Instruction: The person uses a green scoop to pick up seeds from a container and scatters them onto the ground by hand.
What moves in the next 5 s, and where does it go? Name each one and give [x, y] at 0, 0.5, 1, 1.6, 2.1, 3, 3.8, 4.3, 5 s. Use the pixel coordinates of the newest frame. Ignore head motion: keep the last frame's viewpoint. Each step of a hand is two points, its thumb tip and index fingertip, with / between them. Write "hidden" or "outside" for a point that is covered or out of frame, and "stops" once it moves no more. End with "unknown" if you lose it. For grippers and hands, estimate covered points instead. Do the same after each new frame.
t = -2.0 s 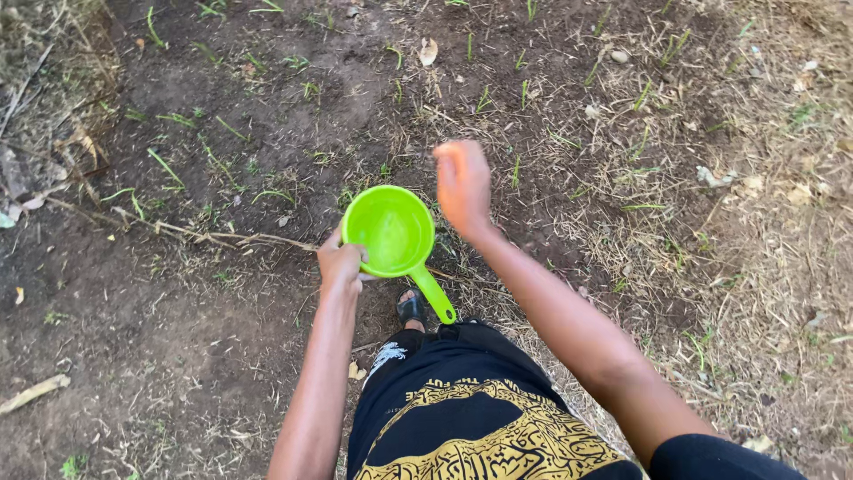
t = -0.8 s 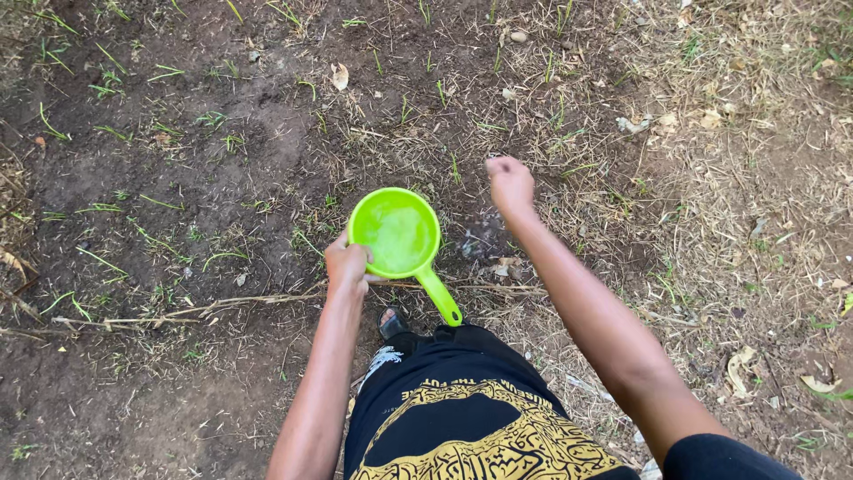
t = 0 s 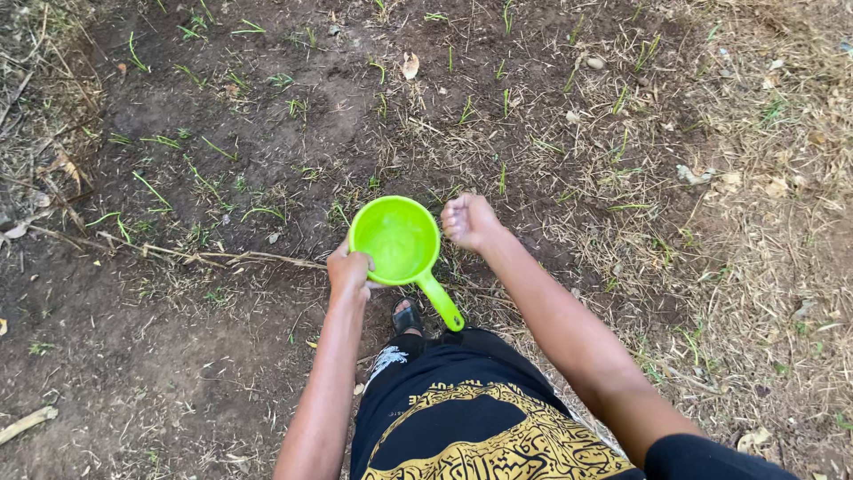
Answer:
green plastic scoop: [397, 244] [381, 251] [475, 294] [543, 341] [524, 298] [505, 268] [632, 282] [651, 288] [644, 285]
left hand: [370, 263]/[361, 226] [354, 268]/[349, 235] [444, 307]/[442, 267] [515, 351]/[513, 310] [500, 316]/[491, 278] [485, 290]/[475, 260] [610, 299]/[601, 266] [632, 307]/[622, 270] [622, 303]/[614, 267]
right hand: [452, 202]/[455, 205] [449, 172]/[444, 171] [463, 278]/[459, 284] [501, 319]/[501, 317] [494, 295]/[495, 295] [619, 235]/[618, 235] [611, 265]/[608, 273] [751, 264]/[748, 263] [618, 264]/[612, 275]

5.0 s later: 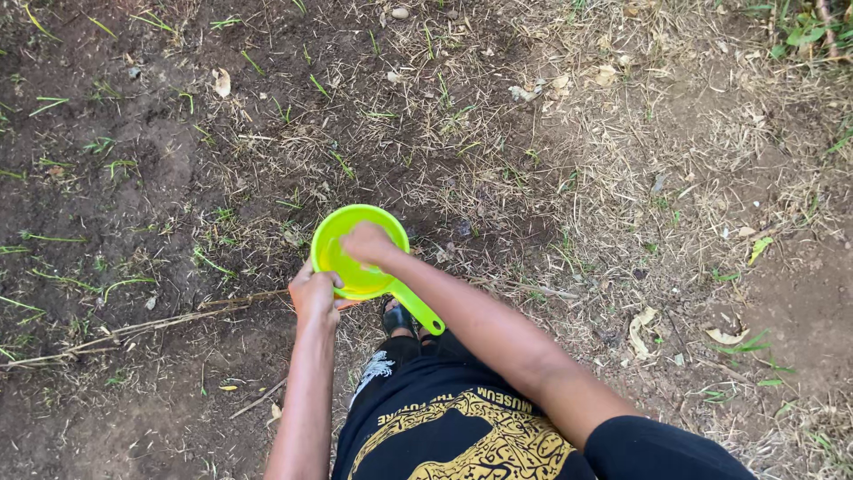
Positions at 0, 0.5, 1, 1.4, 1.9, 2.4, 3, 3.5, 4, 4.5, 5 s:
green plastic scoop: [363, 255] [326, 256] [308, 251] [359, 235] [367, 225] [362, 223] [347, 236] [315, 249] [346, 244] [349, 241] [360, 238]
left hand: [336, 283]/[329, 248] [302, 283]/[292, 250] [286, 283]/[274, 251] [329, 261]/[319, 226] [338, 251]/[334, 217] [333, 244]/[326, 204] [318, 262]/[311, 224] [288, 278]/[277, 242] [317, 268]/[310, 232] [319, 264]/[312, 225] [331, 253]/[324, 212]
right hand: [341, 241]/[349, 252] [381, 190]/[387, 193] [390, 174]/[386, 177] [351, 232]/[357, 238] [456, 188]/[456, 191] [411, 180]/[406, 178] [374, 188]/[375, 194] [393, 192]/[392, 197] [336, 228]/[333, 235] [467, 206]/[461, 205] [406, 187]/[399, 187]

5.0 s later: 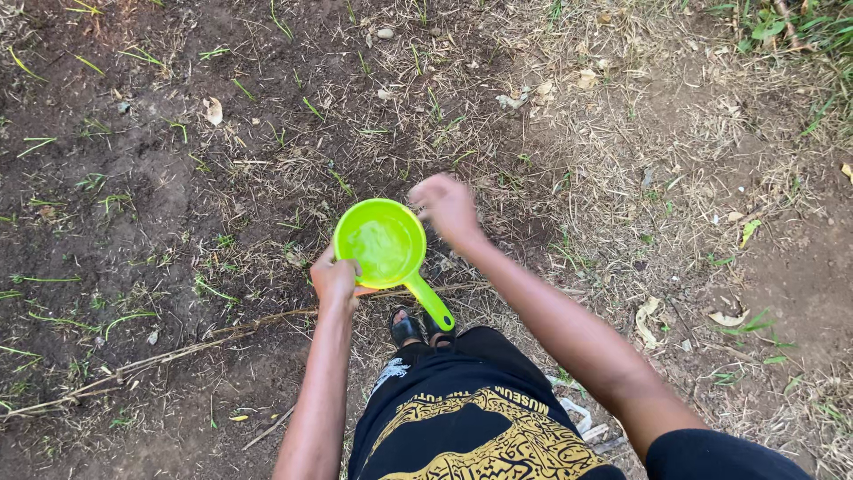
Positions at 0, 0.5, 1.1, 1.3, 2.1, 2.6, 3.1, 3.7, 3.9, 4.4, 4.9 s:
green plastic scoop: [382, 248] [378, 257] [344, 266] [353, 260] [395, 242] [407, 241] [376, 261] [359, 270] [383, 263] [387, 256] [392, 253]
left hand: [355, 265]/[345, 226] [352, 279]/[338, 244] [321, 293]/[298, 259] [328, 283]/[305, 248] [366, 261]/[359, 223] [381, 257]/[367, 217] [347, 286]/[332, 250] [333, 294]/[313, 257] [353, 286]/[339, 247] [359, 277]/[347, 240] [364, 275]/[350, 236]
right hand: [425, 194]/[418, 196] [392, 212]/[399, 218] [407, 207]/[401, 210] [349, 232]/[348, 235] [504, 198]/[499, 201] [398, 229]/[402, 234] [423, 208]/[420, 212] [359, 242]/[357, 244] [364, 258]/[363, 264] [484, 209]/[479, 210] [450, 190]/[442, 191]

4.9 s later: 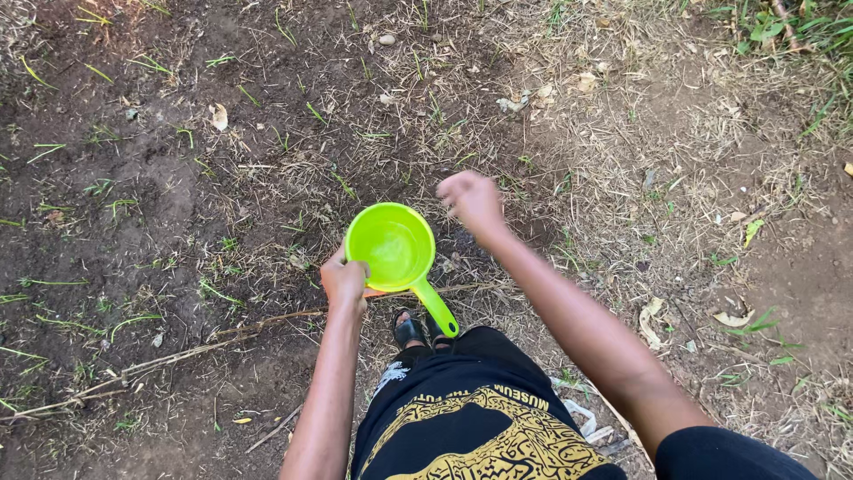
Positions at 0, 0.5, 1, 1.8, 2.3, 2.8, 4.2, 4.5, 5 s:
green plastic scoop: [393, 251] [385, 257] [332, 277] [381, 254] [388, 247] [405, 243] [393, 234] [399, 235] [400, 229]
left hand: [365, 272]/[352, 234] [356, 277]/[347, 241] [306, 304]/[288, 270] [354, 276]/[341, 238] [358, 268]/[348, 232] [378, 264]/[366, 226] [364, 254]/[351, 215] [369, 254]/[362, 216] [371, 252]/[363, 214]
right hand: [450, 188]/[442, 190] [380, 239]/[384, 247] [414, 212]/[409, 216] [377, 229]/[379, 236] [507, 200]/[500, 204] [398, 228]/[402, 233] [371, 226]/[372, 234] [458, 186]/[460, 188] [493, 158]/[482, 158]

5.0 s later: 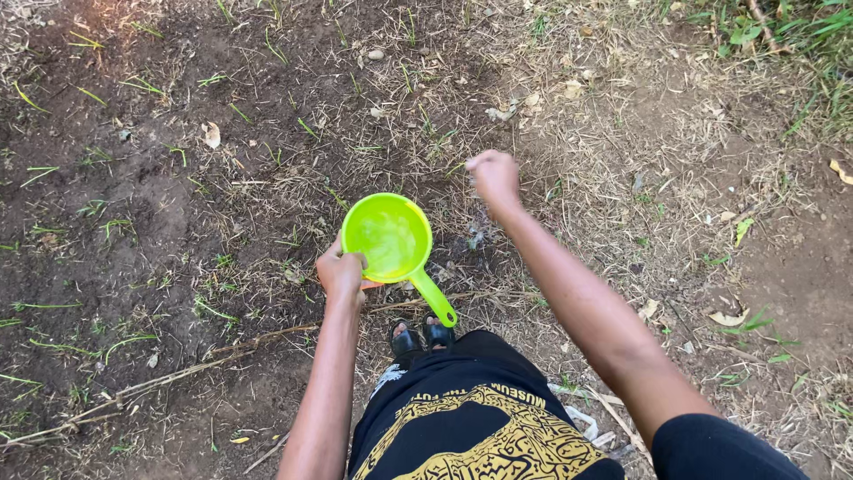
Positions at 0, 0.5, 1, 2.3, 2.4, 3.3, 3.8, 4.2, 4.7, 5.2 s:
green plastic scoop: [389, 241] [384, 252] [329, 274] [390, 245] [395, 241] [352, 268] [344, 264] [402, 242] [414, 249] [403, 249]
left hand: [361, 266]/[352, 228] [356, 274]/[350, 239] [304, 304]/[292, 270] [359, 263]/[358, 228] [363, 261]/[362, 224] [323, 291]/[314, 257] [316, 293]/[300, 259] [369, 262]/[370, 231] [382, 265]/[383, 230] [374, 267]/[372, 233]
right hand: [479, 168]/[468, 169] [374, 239]/[377, 251] [405, 233]/[408, 237] [500, 210]/[492, 212] [500, 200]/[492, 197] [407, 215]/[408, 221] [382, 202]/[373, 206] [383, 236]/[384, 242] [508, 208]/[497, 211] [431, 218]/[426, 221]

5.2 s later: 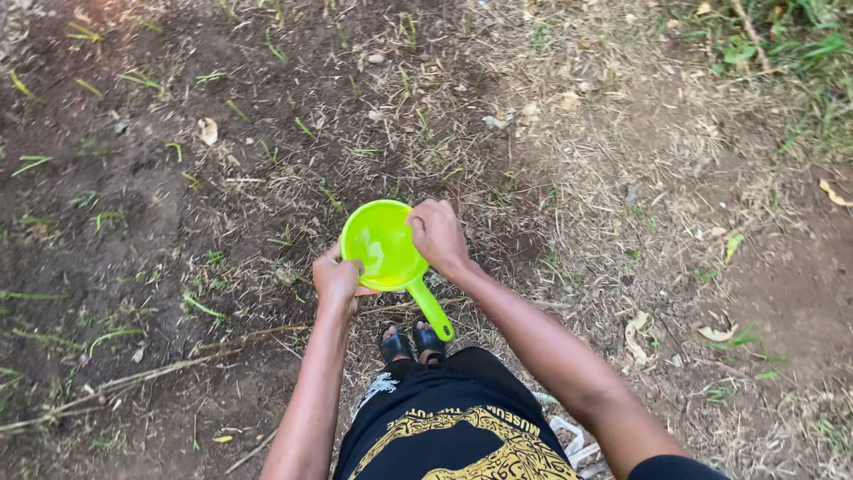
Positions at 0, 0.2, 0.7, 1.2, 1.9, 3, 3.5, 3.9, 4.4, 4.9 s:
green plastic scoop: [388, 249] [380, 257] [340, 282] [307, 294] [365, 269] [428, 259] [467, 223] [530, 219] [595, 208] [725, 151]
left hand: [359, 267]/[358, 233] [351, 276]/[348, 241] [314, 307]/[297, 271] [283, 325]/[264, 291] [336, 292]/[328, 256] [396, 272]/[401, 245] [443, 245]/[441, 224] [512, 243]/[502, 221] [586, 235]/[570, 214] [711, 178]/[683, 147]
right hand: [417, 219]/[412, 222] [384, 252]/[386, 249] [391, 226]/[395, 231] [391, 211]/[382, 213] [396, 224]/[398, 229] [494, 247]/[491, 250] [558, 215]/[553, 216] [609, 194]/[600, 198] [660, 168]/[643, 167] [665, 162]/[664, 167]

